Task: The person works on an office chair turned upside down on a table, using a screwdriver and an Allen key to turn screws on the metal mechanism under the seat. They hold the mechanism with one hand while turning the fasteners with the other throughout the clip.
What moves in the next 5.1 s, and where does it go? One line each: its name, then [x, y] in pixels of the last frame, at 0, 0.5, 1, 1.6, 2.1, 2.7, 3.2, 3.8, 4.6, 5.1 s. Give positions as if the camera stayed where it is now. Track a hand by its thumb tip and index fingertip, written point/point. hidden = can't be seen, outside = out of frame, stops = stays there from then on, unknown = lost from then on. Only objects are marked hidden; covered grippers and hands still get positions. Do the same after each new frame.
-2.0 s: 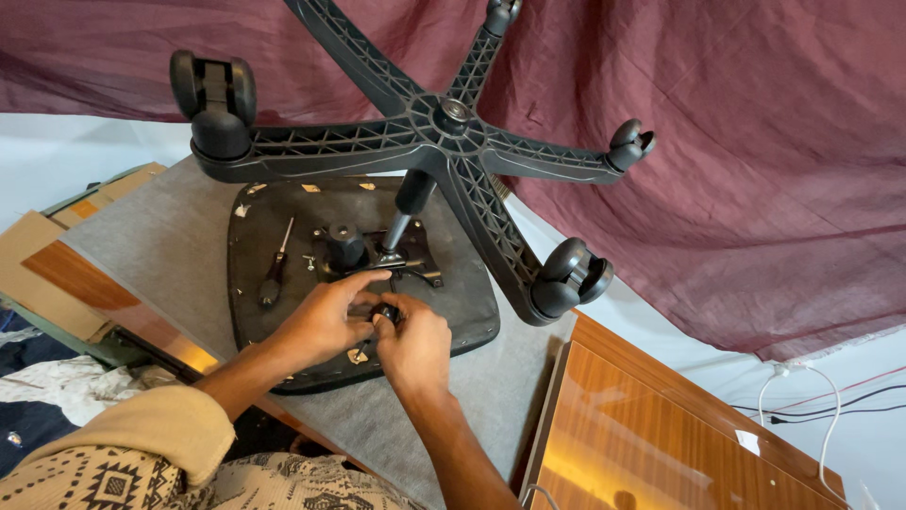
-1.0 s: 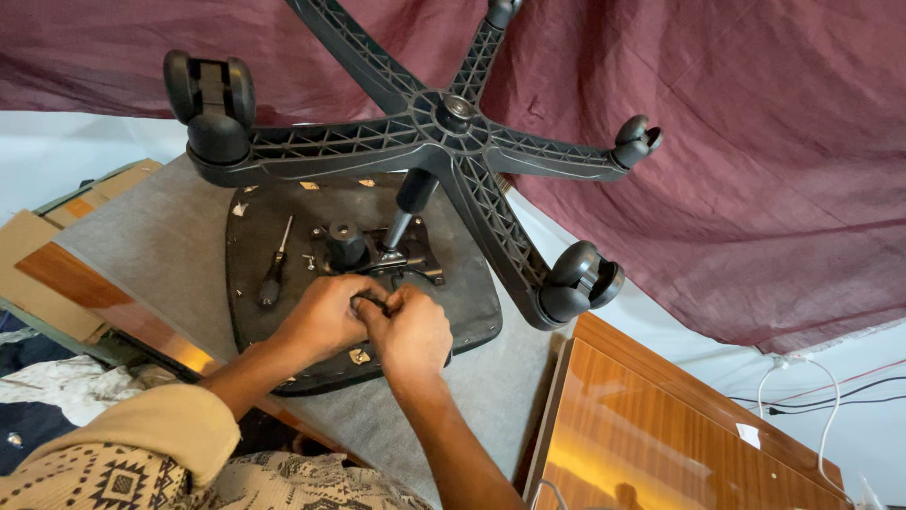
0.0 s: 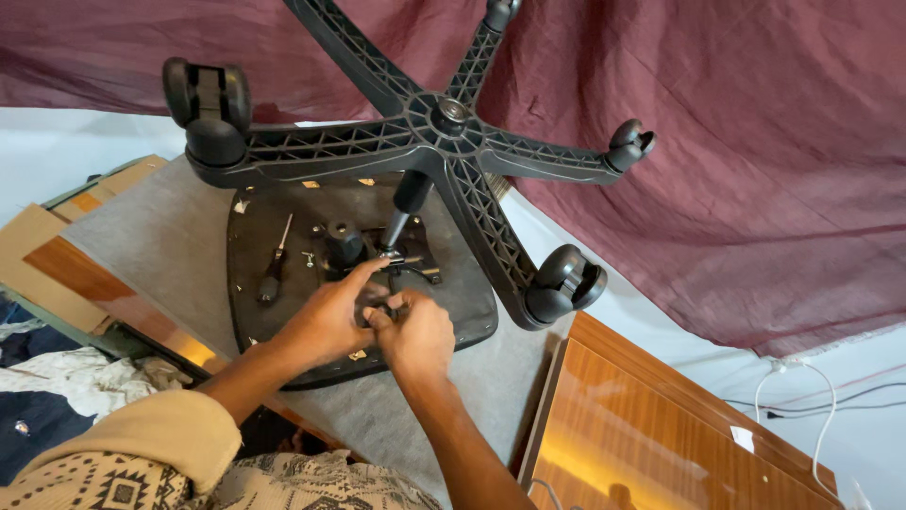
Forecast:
left hand: [380, 330]/[383, 261] [385, 338]/[385, 264] [394, 334]/[394, 268] [398, 341]/[396, 296] [380, 328]/[371, 264] [383, 332]/[382, 275] [379, 322]/[381, 281] [372, 320]/[372, 266] [385, 327]/[395, 265] [381, 335]/[389, 278]

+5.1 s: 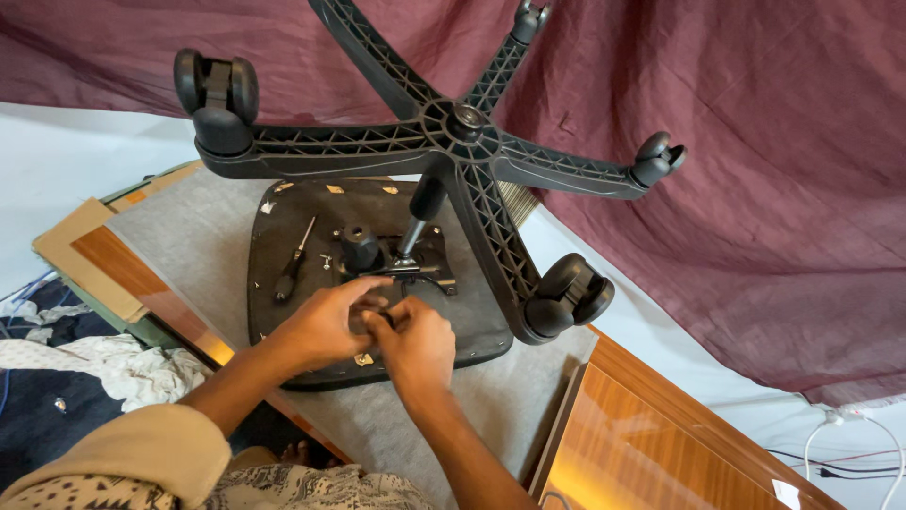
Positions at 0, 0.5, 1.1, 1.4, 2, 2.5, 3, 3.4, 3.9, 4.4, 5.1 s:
left hand: [377, 339]/[390, 281] [389, 345]/[398, 282] [384, 342]/[390, 292] [374, 333]/[395, 279] [390, 350]/[406, 301] [362, 352]/[377, 310] [366, 369]/[361, 359] [362, 363]/[358, 365] [377, 325]/[365, 282] [385, 342]/[388, 266] [383, 343]/[390, 280]
right hand: [369, 317]/[389, 326] [373, 317]/[392, 325] [381, 307]/[405, 325] [376, 317]/[385, 309] [376, 319]/[394, 318] [368, 325]/[390, 323] [374, 325]/[392, 312] [363, 322]/[386, 319] [350, 304]/[393, 317] [372, 318]/[386, 310] [371, 315]/[398, 323]

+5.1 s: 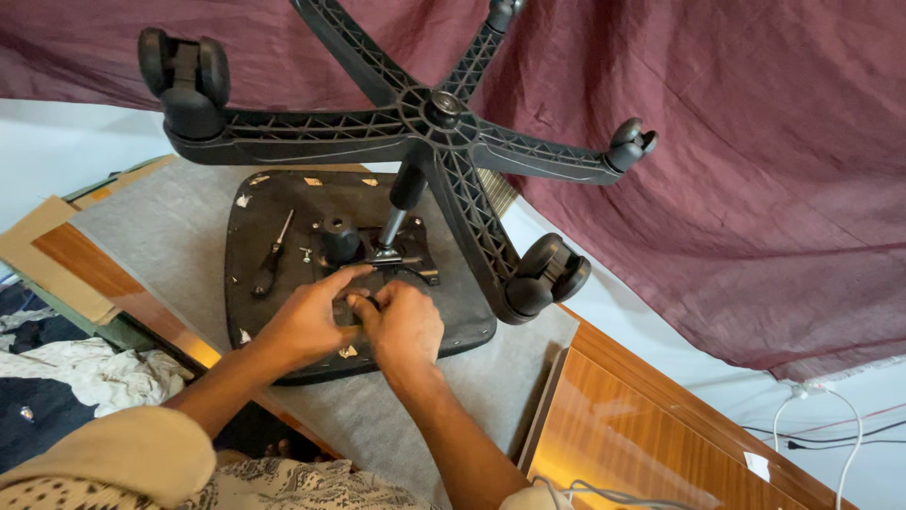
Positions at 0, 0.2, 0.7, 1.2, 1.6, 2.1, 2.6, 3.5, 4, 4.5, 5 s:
black-handled hex driver: [368, 302] [367, 301] [369, 297] [368, 295] [360, 294] [370, 296] [362, 306] [367, 310] [365, 316] stops
left hand: [364, 329]/[370, 267] [361, 318]/[368, 274] [361, 316]/[372, 267] [367, 312]/[372, 267] [365, 317]/[369, 269] [364, 313]/[360, 235] [359, 317]/[375, 262] [362, 315]/[377, 286] [358, 329]/[379, 290] [356, 322]/[375, 284] [358, 341]/[362, 309]
right hand: [351, 302]/[379, 310] [349, 300]/[384, 313] [351, 302]/[381, 307] [359, 299]/[383, 305] [343, 303]/[366, 306] [352, 295]/[367, 295] [356, 300]/[365, 298] [363, 309]/[377, 314] [364, 316]/[370, 310] [351, 317]/[366, 315] [354, 311]/[367, 306]

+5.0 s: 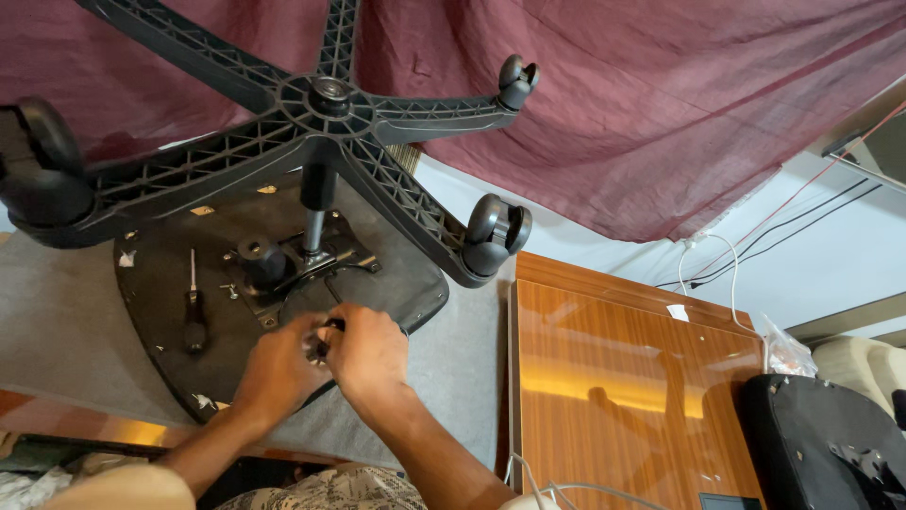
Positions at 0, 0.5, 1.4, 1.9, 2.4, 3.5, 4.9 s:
left hand: [334, 355]/[324, 323] [321, 357]/[318, 368] [329, 354]/[318, 367] [331, 363]/[318, 370] [323, 360]/[318, 362] [336, 370]/[334, 364] [312, 371]/[313, 354]
right hand: [321, 329]/[331, 320] [312, 337]/[324, 321] [312, 328]/[333, 317] [327, 320]/[324, 309] [330, 354]/[335, 338] [323, 366]/[329, 357] [335, 355]/[357, 342]

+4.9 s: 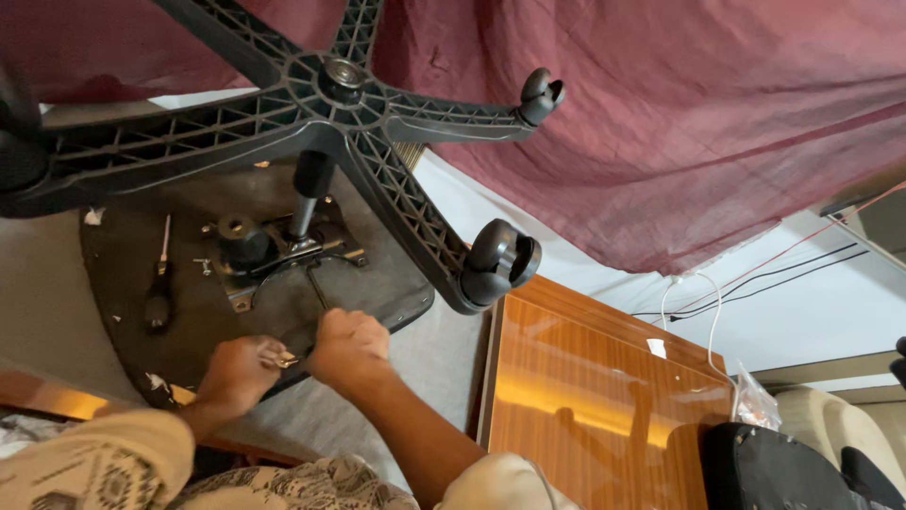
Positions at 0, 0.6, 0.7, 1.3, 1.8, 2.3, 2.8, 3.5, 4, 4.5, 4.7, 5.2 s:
black-handled hex driver: hidden [303, 342] [304, 342] [303, 346] [302, 349] [278, 363] [228, 389] hidden hidden hidden [182, 373] [186, 361]
small silver screw: [207, 271] [207, 271] [207, 271] [206, 282] [187, 387] [179, 408] [198, 405] [196, 407] [190, 408] hidden hidden hidden
left hand: [279, 365]/[283, 347] [212, 369]/[207, 356] [218, 344]/[211, 332] [218, 285]/[219, 282] [189, 380]/[196, 375] [195, 405]/[201, 398] [202, 399]/[207, 389] [201, 407]/[203, 395] [208, 401]/[203, 400] [200, 401]/[191, 399] [201, 396]/[193, 398] [199, 403]/[194, 407]
right hand: [305, 357]/[331, 345] [294, 354]/[319, 345] [301, 348]/[318, 344] [303, 342]/[325, 339] [300, 355]/[318, 353] [273, 368]/[294, 362] [214, 395]/[241, 376] [217, 380]/[255, 380] [187, 398]/[229, 372] [158, 395]/[205, 345] [172, 396]/[195, 351] [136, 381]/[216, 353]

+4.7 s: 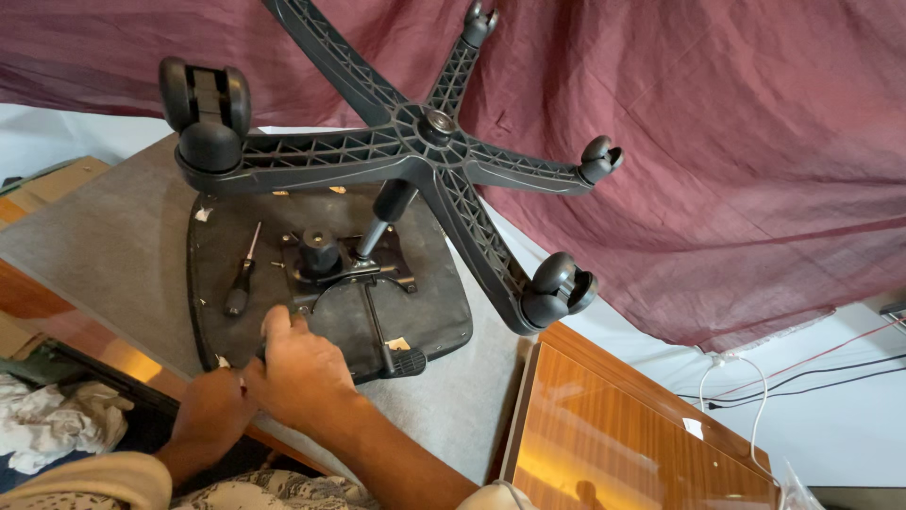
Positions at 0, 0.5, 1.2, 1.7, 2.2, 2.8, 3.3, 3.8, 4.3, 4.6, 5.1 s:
black-handled hex driver: [263, 350] [268, 340] [262, 335] [274, 326] [269, 349] [279, 333] [273, 335] [279, 346] [276, 340] [279, 342] [258, 350]
left hand: [256, 385]/[248, 386] [254, 391]/[248, 394] [257, 393]/[246, 390] [262, 397]/[249, 392] [260, 389]/[246, 394] [257, 395]/[237, 402] [255, 394]/[242, 397] [259, 388]/[244, 391] [254, 395]/[246, 386] [255, 392]/[234, 399] [248, 402]/[239, 392]
right hand: [253, 368]/[276, 333] [228, 348]/[291, 338] [252, 336]/[268, 315] [269, 332]/[272, 319] [269, 340]/[282, 306] [263, 339]/[301, 324] [261, 353]/[276, 316] [256, 354]/[289, 339] [266, 355]/[277, 321] [258, 344]/[286, 336] [257, 347]/[263, 326]

